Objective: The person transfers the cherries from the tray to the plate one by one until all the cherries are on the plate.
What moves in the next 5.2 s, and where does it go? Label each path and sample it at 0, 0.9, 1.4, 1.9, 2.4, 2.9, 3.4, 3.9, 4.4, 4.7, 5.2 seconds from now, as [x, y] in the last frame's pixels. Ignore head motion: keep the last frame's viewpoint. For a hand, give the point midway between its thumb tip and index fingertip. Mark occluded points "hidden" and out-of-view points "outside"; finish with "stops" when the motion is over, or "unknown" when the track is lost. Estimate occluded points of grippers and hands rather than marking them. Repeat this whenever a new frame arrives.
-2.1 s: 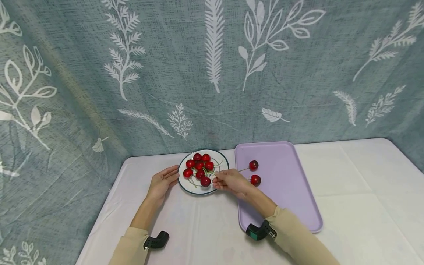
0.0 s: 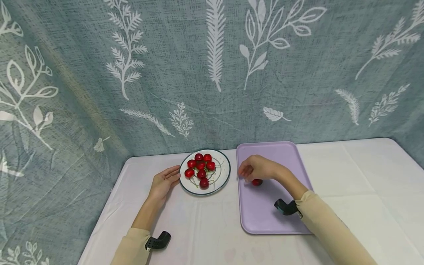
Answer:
bright red cherry: [257, 181] [244, 177] [239, 170] [228, 174] [223, 177] [216, 179] [213, 181] stops
right hand: [234, 178] [236, 167] [234, 161] [224, 164] [218, 166] [210, 168] [209, 170] [212, 165] [221, 158] [227, 159] [231, 165]

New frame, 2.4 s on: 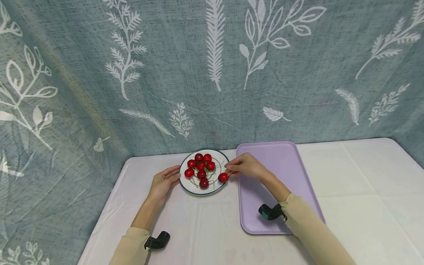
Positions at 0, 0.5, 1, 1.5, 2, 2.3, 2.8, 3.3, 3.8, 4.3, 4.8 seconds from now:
bright red cherry: [223, 177] [216, 179] [213, 182] stops
dark red cherry: [255, 165] [255, 165] [255, 165] [255, 165] hidden hidden hidden hidden [256, 167] [241, 164] [229, 169]
right hand: [218, 167] [210, 169] [209, 171] [212, 165] [221, 158] [227, 160] [231, 165] [236, 163] [234, 158] [229, 151] [223, 155]

